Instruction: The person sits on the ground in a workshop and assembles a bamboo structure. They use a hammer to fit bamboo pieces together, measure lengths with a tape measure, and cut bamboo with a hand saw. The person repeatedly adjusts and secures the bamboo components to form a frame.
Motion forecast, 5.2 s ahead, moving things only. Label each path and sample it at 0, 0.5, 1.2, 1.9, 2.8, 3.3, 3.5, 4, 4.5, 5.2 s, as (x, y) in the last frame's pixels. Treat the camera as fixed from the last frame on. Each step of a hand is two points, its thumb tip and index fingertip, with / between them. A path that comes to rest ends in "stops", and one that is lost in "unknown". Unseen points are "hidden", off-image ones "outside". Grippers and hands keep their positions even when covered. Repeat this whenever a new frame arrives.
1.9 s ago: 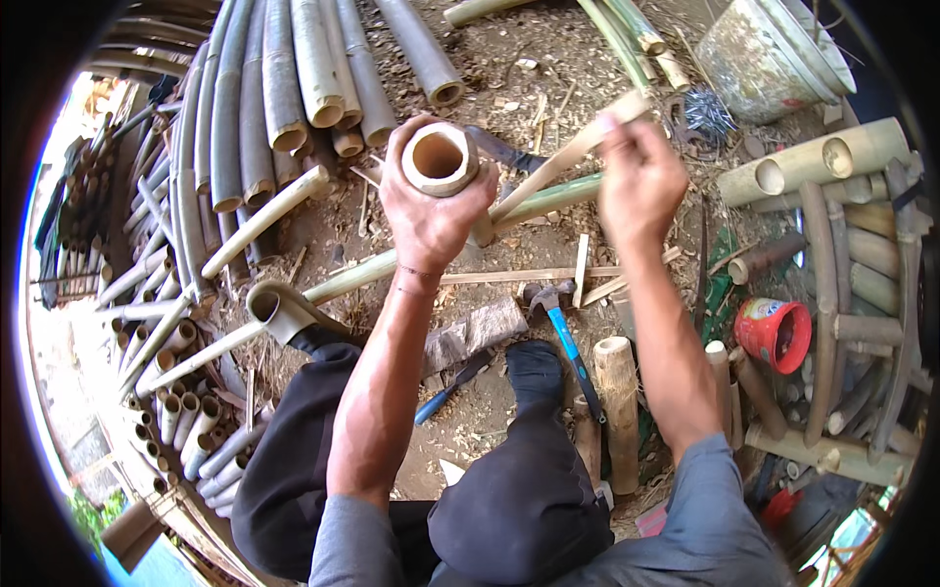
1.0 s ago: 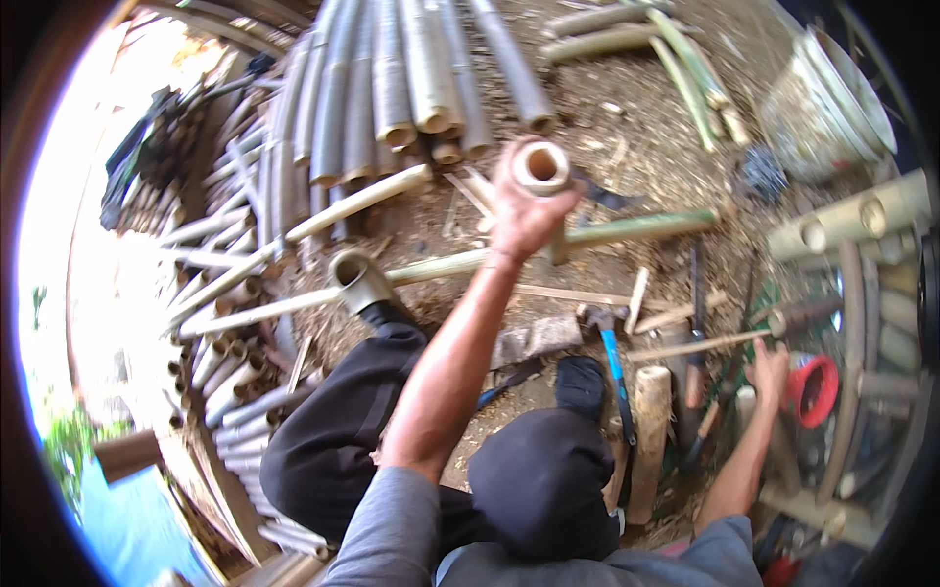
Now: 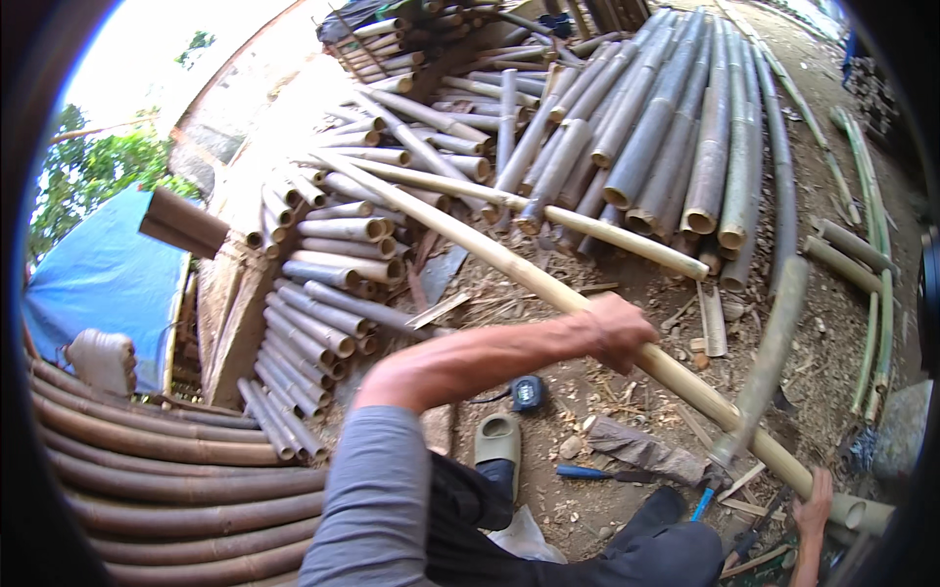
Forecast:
bamboo pole with tube crosspiece: (723, 415) (537, 176) (548, 188) stops
bamboo pole with grey tube crosspiece: (883, 264) (883, 264) (878, 249) (893, 282) (539, 159) (502, 136) (528, 138) (519, 132) stops
green bamboo pole with tan tube crosspiece: (874, 286) (874, 286) (874, 286) (874, 286) (874, 286) (874, 286) (864, 287) (914, 339) (903, 361) (903, 369)
left hand: (623, 361)/(629, 349) (508, 169)/(499, 143) (592, 337)/(603, 321) (804, 221)/(795, 201) (479, 149)/(492, 151) (497, 167)/(499, 140) (550, 164)/(539, 138) (796, 361)/(806, 303) (790, 358)/(794, 331) (759, 387)/(791, 335)
right hand: (798, 500)/(815, 469) (655, 221)/(660, 207) (862, 336)/(872, 338) (840, 444)/(845, 427) (706, 269)/(707, 244) (818, 293)/(831, 277) (836, 412)/(850, 406) unknown

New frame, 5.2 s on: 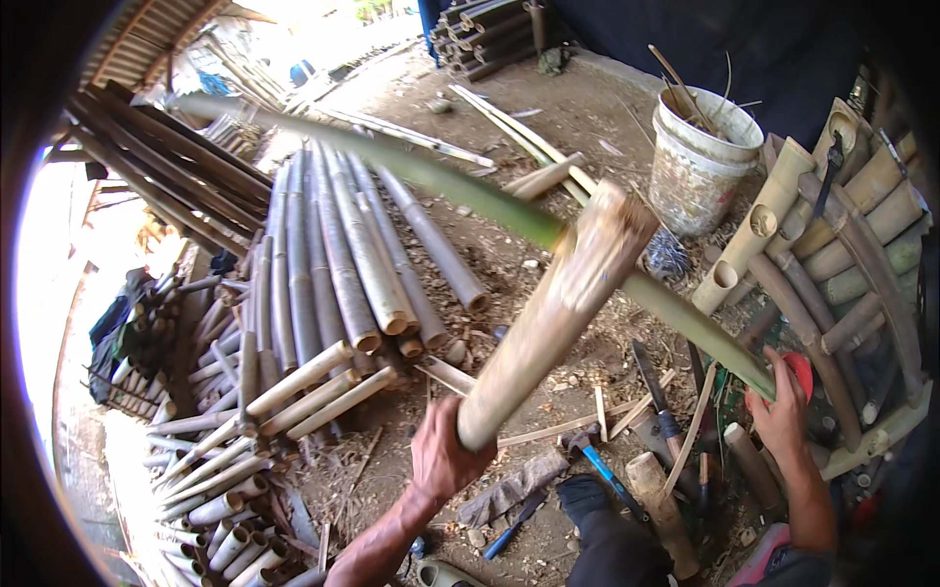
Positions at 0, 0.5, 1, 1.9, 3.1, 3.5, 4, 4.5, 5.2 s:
green bamboo pole with tan tube crosspiece: (595, 257) (434, 480) (469, 410) (453, 413) stops
thin flat bamboo strip: (693, 427) (693, 427) (693, 427) (692, 431) (496, 482) (402, 496) (511, 484) (512, 476) (494, 487)
straight machete: (654, 390) (654, 390) (654, 390) (654, 390) (659, 393) (637, 444) (575, 483) (598, 442) (583, 479)
left hand: (489, 438)/(460, 395) outside/(406, 581) (411, 354)/(412, 368) (551, 456)/(545, 450) (460, 459)/(457, 444) (317, 514)/(303, 482) (470, 492)/(478, 471) (477, 481)/(495, 491) (419, 501)/(452, 506)
right hand: (758, 392)/(769, 349) (586, 456)/(600, 429) (592, 368)/(592, 344) (686, 421)/(695, 417) (676, 430)/(685, 406) (652, 496)/(657, 486) (601, 517)/(610, 504) (615, 496)/(629, 479) (613, 522)/(622, 507)

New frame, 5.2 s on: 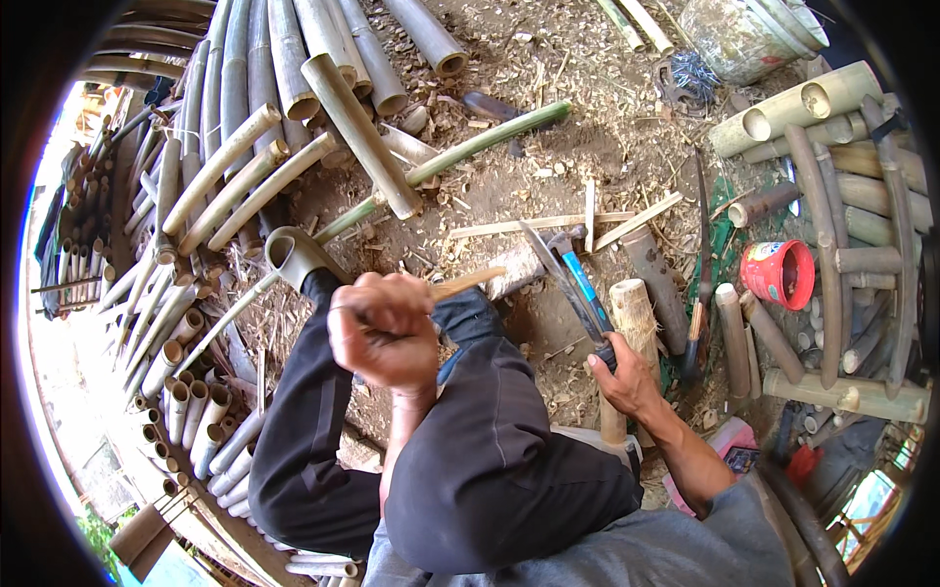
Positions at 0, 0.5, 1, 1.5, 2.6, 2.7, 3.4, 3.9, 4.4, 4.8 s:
green bamboo pole with tan tube crosspiece: (397, 192) (397, 192) (397, 192) (397, 192) (397, 192) (397, 192) (397, 192) (397, 192) (430, 202) (438, 206)
thin flat bamboo strip: (448, 288) (455, 282) (466, 292) (471, 295) (475, 291) (478, 287) (355, 290) (552, 162) (576, 168) (549, 165)
straight machete: (567, 291) (532, 291) (551, 310) (535, 286) (514, 235) (518, 243) (633, 195) (648, 221) stops
left hand: (324, 314)/(379, 320) (371, 320)/(412, 324) (377, 311)/(419, 324) (391, 344)/(428, 348) (398, 342)/(440, 343) (398, 339)/(441, 342) (213, 296)/(242, 295) (442, 68)/(397, 72) (380, 105)/(347, 98) (299, 142)/(363, 109)
right hand: (593, 359)/(603, 339) (564, 352)/(576, 332) (575, 348)/(591, 339) (560, 330)/(576, 325) (541, 312)/(553, 296) (541, 315)/(555, 301) (644, 255)/(664, 229) (551, 183)/(551, 191) (595, 157)/(589, 162) (559, 156)/(553, 160)

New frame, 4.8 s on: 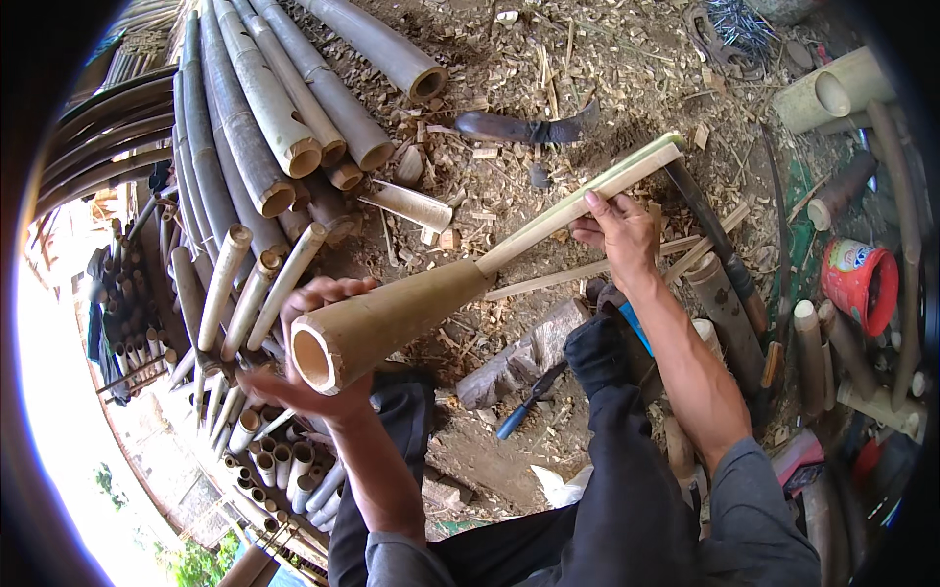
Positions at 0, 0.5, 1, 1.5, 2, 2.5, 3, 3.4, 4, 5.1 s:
green bamboo pole with tan tube crosspiece: (463, 282) (469, 284) (476, 282) (474, 284) (469, 285) (471, 283) (464, 282) (452, 297) (457, 296) (450, 299)
thin flat bamboo strip: (580, 207) (577, 200) (576, 207) (583, 205) (570, 208) (574, 216) (559, 224) (539, 237) (554, 231) (542, 238)
blue-handled claw hammer: (637, 326) (637, 326) (650, 334) (774, 192) (740, 204) (739, 216) (781, 209) (742, 228) (791, 215) (781, 224)
left hand: (266, 360)/(316, 272) (542, 240)/(543, 219) (544, 246)/(545, 235) (536, 249)/(537, 237) (530, 251)/(533, 240) (527, 257)/(528, 248) (522, 255)/(523, 248) (533, 252)/(536, 232) (583, 231)/(573, 236) (568, 242)/(562, 241)
right hand: (590, 195)/(585, 197) (585, 195)/(581, 194) (656, 357)/(662, 327) (769, 193)/(762, 165) (754, 209)/(749, 178) (750, 215)/(745, 207) (773, 211)/(766, 199) (740, 235)/(738, 208) (783, 213)/(770, 206) (753, 224)/(742, 209)

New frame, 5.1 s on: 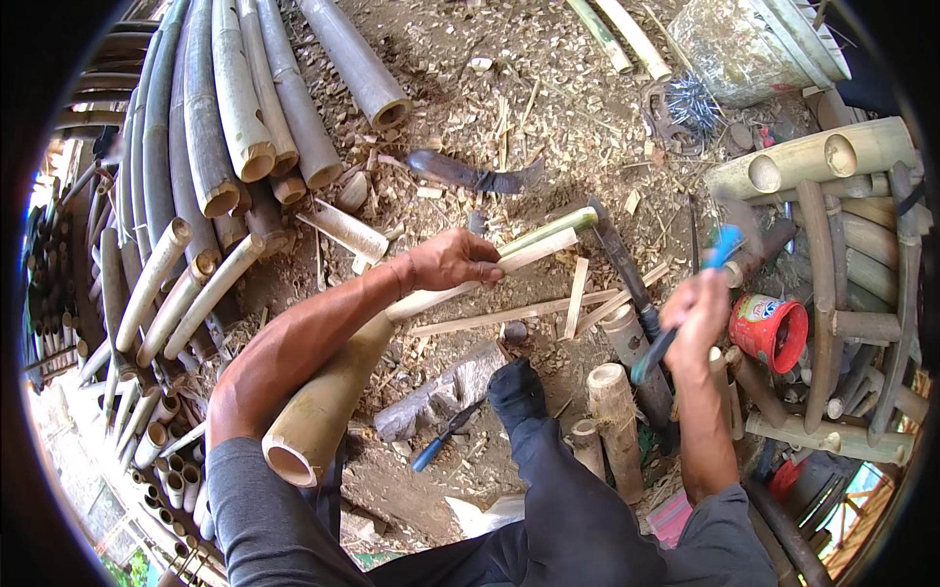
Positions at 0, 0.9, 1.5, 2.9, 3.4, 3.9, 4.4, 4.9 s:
green bamboo pole with tan tube crosspiece: (374, 326) (366, 333) (371, 332) (355, 338) (338, 347) (329, 358) (321, 372) (344, 329)
thin flat bamboo strip: (485, 273) (473, 276) (480, 275) (455, 281) (425, 287) stops
blue-handled claw hammer: (708, 276) (680, 258) (624, 284) (674, 260) (682, 312) (641, 336) (602, 342) (612, 257)
left hand: (503, 279)/(495, 278) (493, 276)/(484, 279) (493, 278)/(486, 277) (468, 288)/(461, 288) (361, 257)/(368, 225) (246, 360)/(208, 330) (241, 302)/(211, 289) (455, 258)/(421, 226)
right hand: (683, 275)/(673, 261) (680, 261)/(672, 243) (638, 290)/(632, 276) (666, 268)/(659, 262) (679, 301)/(671, 286) (637, 331)/(630, 313) (603, 328)/(598, 318) (606, 249)/(607, 224)

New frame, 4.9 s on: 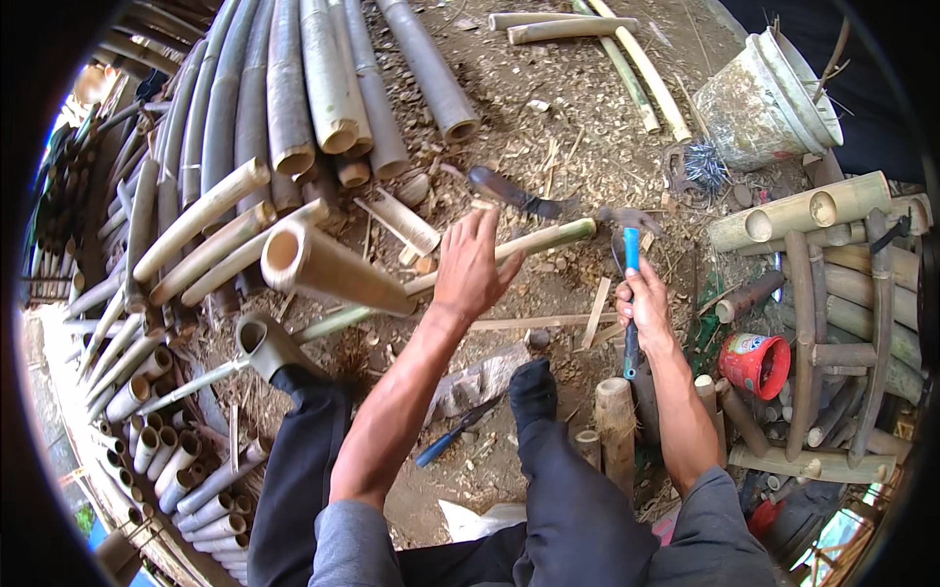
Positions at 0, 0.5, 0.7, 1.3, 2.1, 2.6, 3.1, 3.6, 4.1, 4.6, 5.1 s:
green bamboo pole with tan tube crosspiece: (397, 298) (395, 301) (390, 302) (379, 304) (388, 298) (426, 316) (438, 312) (536, 306) (542, 291) (526, 294) (521, 290)
thin flat bamboo strip: (492, 257) (494, 263) (490, 264) (479, 264) (589, 249) stops
blue-handled claw hammer: (633, 279) (640, 277) (661, 271) (663, 265) (682, 254) (662, 253) stops
hand saw with wood and black handle: (703, 299) (703, 299) (703, 299) (703, 299) (703, 299) (694, 370) (683, 424) (728, 415) (617, 426) (576, 371) (580, 405)
left hand: (511, 254)/(489, 222) (504, 269)/(497, 261) (503, 269)/(495, 262) (492, 274)/(485, 265) (410, 357)/(345, 321) (417, 206)/(365, 181) (444, 157)/(399, 139) (570, 251)/(522, 186) (525, 196)/(482, 157) (529, 193)/(476, 152) (521, 178)/(467, 140)
right hand: (627, 274)/(628, 256) (620, 285)/(611, 272) (651, 269)/(647, 254) (654, 260)/(650, 262) (681, 268)/(685, 245) (686, 384)/(699, 362) (672, 439)/(698, 416) (683, 510)/(718, 472) (633, 505)/(645, 468) (592, 457)/(605, 420) (596, 475)/(608, 440)

